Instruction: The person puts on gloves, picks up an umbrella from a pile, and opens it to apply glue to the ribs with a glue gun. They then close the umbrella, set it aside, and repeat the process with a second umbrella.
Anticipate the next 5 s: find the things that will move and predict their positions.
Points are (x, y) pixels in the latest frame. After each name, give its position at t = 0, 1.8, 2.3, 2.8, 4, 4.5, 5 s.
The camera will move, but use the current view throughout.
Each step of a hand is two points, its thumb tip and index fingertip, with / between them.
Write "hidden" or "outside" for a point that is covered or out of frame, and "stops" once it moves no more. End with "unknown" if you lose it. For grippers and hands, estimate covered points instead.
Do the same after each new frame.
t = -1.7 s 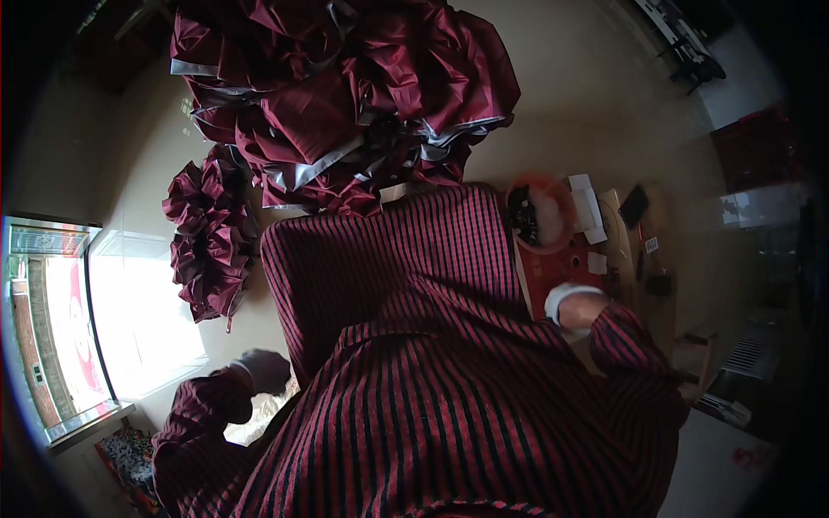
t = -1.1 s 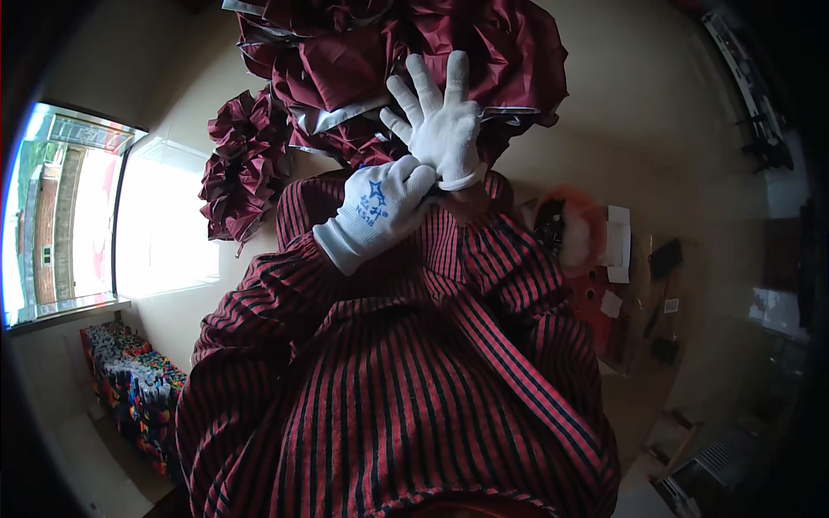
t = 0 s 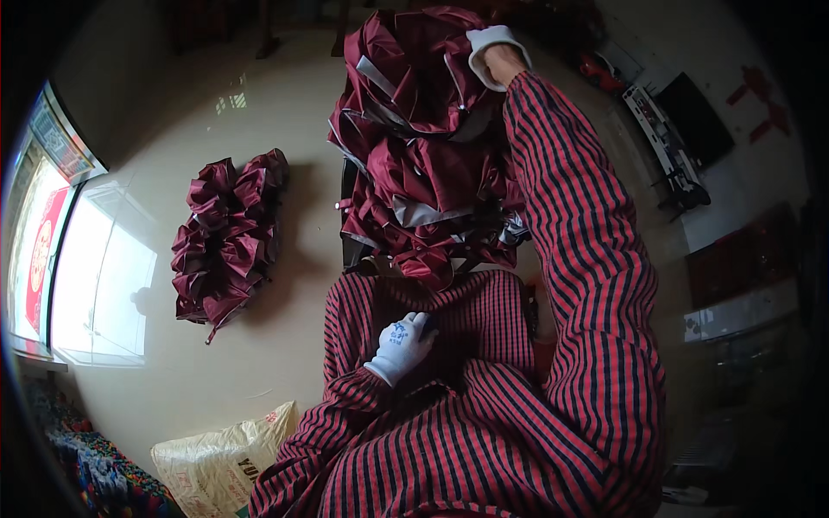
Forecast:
maroon umbrella with silver lining: (425, 71) (320, 285) (172, 278) (71, 234) (77, 289) (61, 311) (56, 318)
left hand: (434, 333)/(426, 319) (352, 301)/(374, 314) (206, 278)/(204, 274) (102, 215)/(104, 216) (102, 233)/(116, 231) (74, 232)/(91, 226) (84, 224)/(108, 205)
right hand: (458, 42)/(474, 35) (385, 300)/(394, 330) (314, 416)/(337, 433) (341, 458)/(354, 456) (313, 354)/(317, 354) (322, 380)/(323, 376) (311, 376)/(304, 362)

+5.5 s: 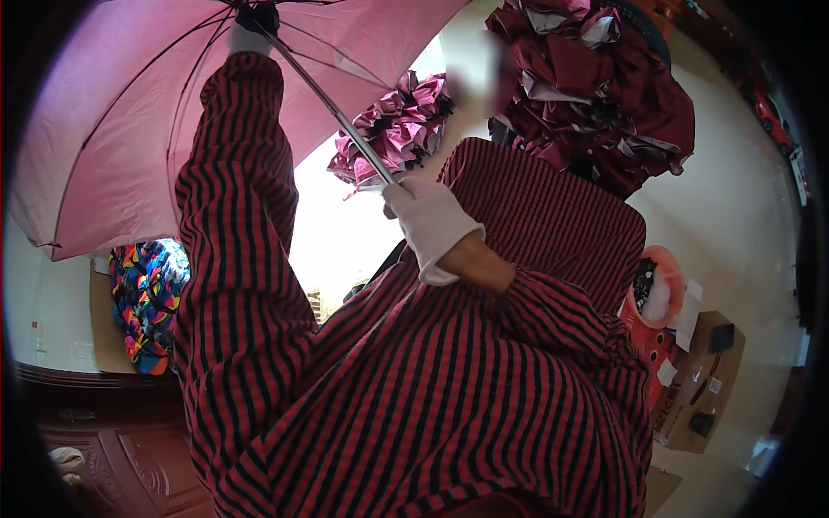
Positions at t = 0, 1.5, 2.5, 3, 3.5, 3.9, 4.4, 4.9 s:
maroon umbrella with silver lining: (220, 91) (597, 70) (570, 41) (556, 79) (556, 94) (557, 88) (560, 91) (568, 93)
left hand: (238, 7)/(247, 9) (532, 9)/(535, 19) (507, 162)/(494, 137) (500, 172)/(492, 156) (500, 174)/(495, 159) (500, 172)/(495, 159) (495, 171)/(491, 157) (497, 165)/(494, 147)
right hand: (386, 198)/(393, 208) (646, 281)/(647, 280) (660, 235)/(678, 222) (608, 196)/(613, 188) (613, 174)/(621, 183) (620, 179)/(620, 184) (689, 131)/(693, 120) (710, 126)/(719, 122)

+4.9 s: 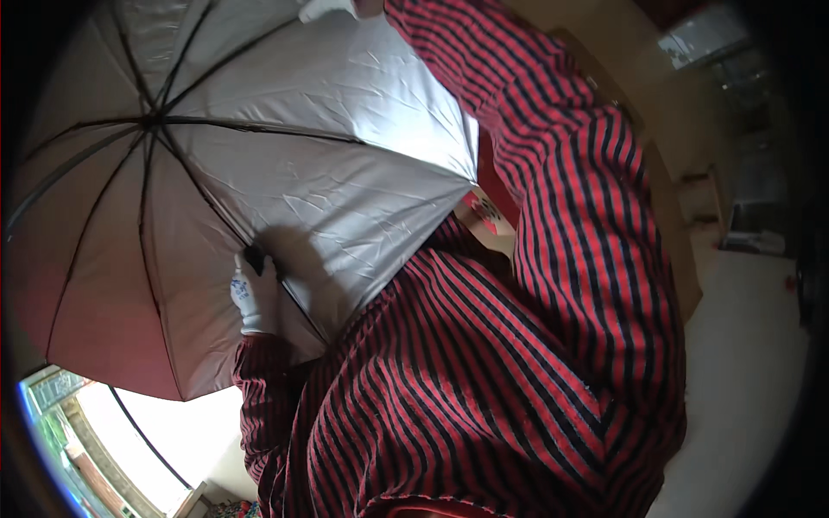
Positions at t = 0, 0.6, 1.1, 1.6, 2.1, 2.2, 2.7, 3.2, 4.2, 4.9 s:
maroon umbrella with silver lining: (220, 168) (239, 164) (240, 185) (227, 194) (243, 192) (249, 195) (251, 197) (254, 197) (251, 215) (273, 227)
red glue gun: hidden hidden hidden (303, 46) (260, 186) (264, 192) (263, 195) (261, 196) (261, 191) (316, 259)
left hand: (267, 255)/(250, 250) (260, 254)/(252, 243) (262, 249)/(256, 243) (234, 216)/(227, 217) (240, 218)/(237, 215) (241, 221)/(240, 218) (240, 221)/(241, 218) (240, 224)/(242, 218) (245, 223)/(245, 223) (277, 247)/(272, 249)
right hand: (314, 11)/outside (536, 171)/(545, 164) (532, 156)/(541, 153) (296, 68)/(283, 57) (251, 200)/(265, 203) (252, 206)/(267, 209) (256, 213)/(266, 215) (252, 208)/(249, 215) (254, 206)/(257, 210) (303, 282)/(306, 284)

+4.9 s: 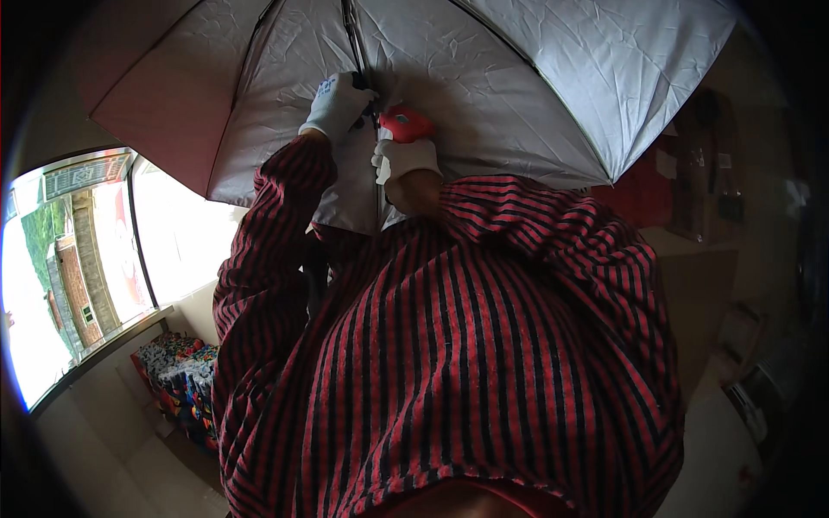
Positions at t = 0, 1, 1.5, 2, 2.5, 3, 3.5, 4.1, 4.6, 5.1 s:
maroon umbrella with silver lining: (382, 71) (378, 72) (379, 53) (361, 42) (357, 19) (362, 19) (363, 29) (360, 18) (369, 60) (380, 60)
red glue gun: (405, 127) (398, 131) (410, 124) (417, 37) (379, 11) (372, 27) (380, 23) (382, 15) (409, 58) (406, 117)
left hand: (375, 91)/(366, 93) (368, 89)/(366, 96) (372, 86)/(371, 93) (252, 69)/(230, 63) (339, 28)/(333, 24) (339, 34)/(342, 28) (334, 37)/(339, 29) (339, 39)/(341, 33) (367, 87)/(353, 92) (373, 77)/(367, 85)
right hand: (379, 142)/(381, 146) (373, 149)/(374, 152) (389, 135)/(395, 139) (399, 58)/(398, 53) (356, 21)/(369, 33) (355, 35)/(367, 44) (360, 41)/(363, 39) (363, 24)/(356, 28) (393, 67)/(390, 73) (386, 145)/(383, 145)

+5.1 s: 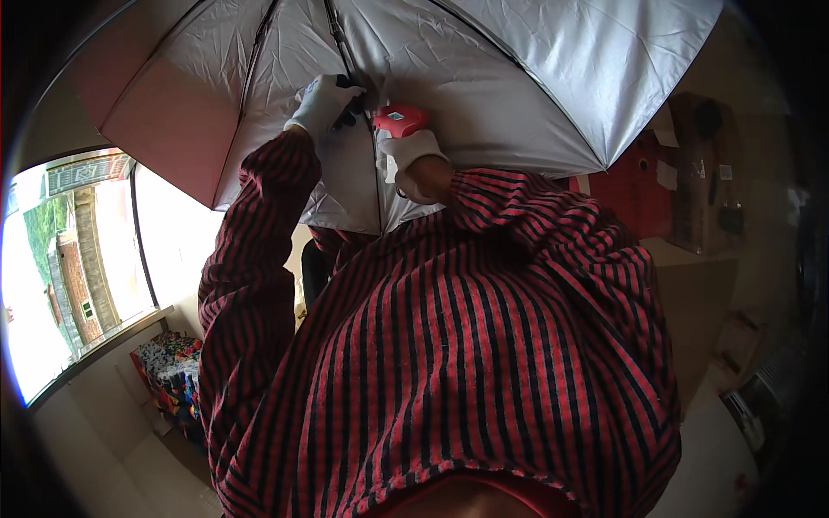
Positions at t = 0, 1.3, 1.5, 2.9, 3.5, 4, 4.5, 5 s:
maroon umbrella with silver lining: (369, 71) (353, 64) (340, 51) (350, 35) (345, 34) (358, 39) (362, 76) (364, 77)
red glue gun: (400, 124) (397, 124) (378, 118) (369, 29) (365, 27) (381, 22) (400, 123) (400, 127)
left hand: (364, 88)/(359, 97) (356, 93)/(356, 97) (322, 93)/(315, 96) (325, 47)/(330, 43) (325, 46)/(330, 43) (336, 43)/(341, 41) (364, 88)/(356, 97) (362, 88)/(362, 101)
right hand: (382, 153)/(380, 153) (376, 141)/(378, 145) (363, 133)/(367, 137) (352, 44)/(349, 44) (349, 41)/(345, 44) (368, 49)/(365, 46) (384, 167)/(380, 166) (378, 154)/(379, 153)

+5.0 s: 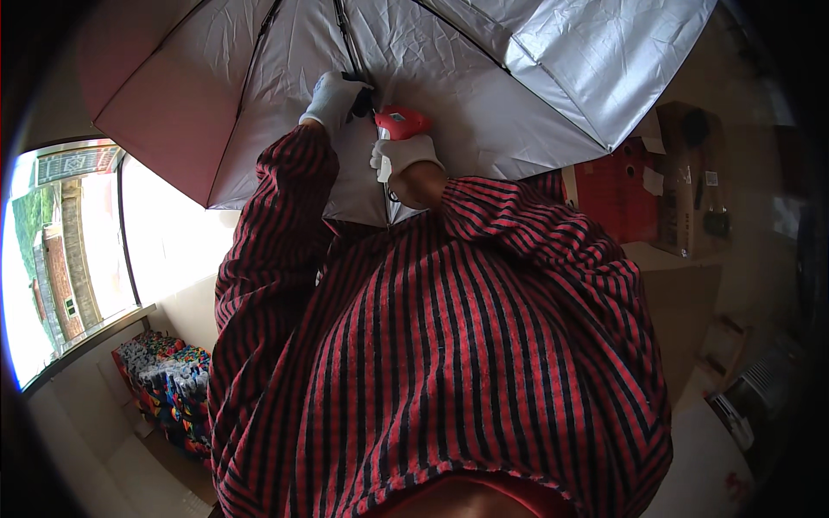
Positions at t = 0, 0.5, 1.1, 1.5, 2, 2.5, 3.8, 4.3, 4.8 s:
maroon umbrella with silver lining: (369, 71) (365, 72) (354, 67) (338, 56) (353, 43) (356, 39) (363, 22) (360, 30) (364, 73)
red glue gun: (400, 126) (400, 126) (406, 122) (395, 108) (434, 64) (408, 45) (384, 24) (379, 19) (402, 113)
left hand: (366, 82)/(364, 95) (369, 83)/(368, 98) (372, 85)/(370, 97) (324, 72)/(316, 78) (356, 112)/(330, 102) (349, 51)/(335, 49) (340, 39)/(345, 38) (345, 43)/(349, 41) (359, 81)/(356, 89)
right hand: (375, 150)/(376, 149) (375, 147)/(374, 149) (384, 136)/(385, 142) (377, 122)/(374, 131) (418, 67)/(411, 73) (382, 69)/(392, 63) (366, 23)/(358, 33) (362, 21)/(367, 31) (406, 159)/(390, 136)

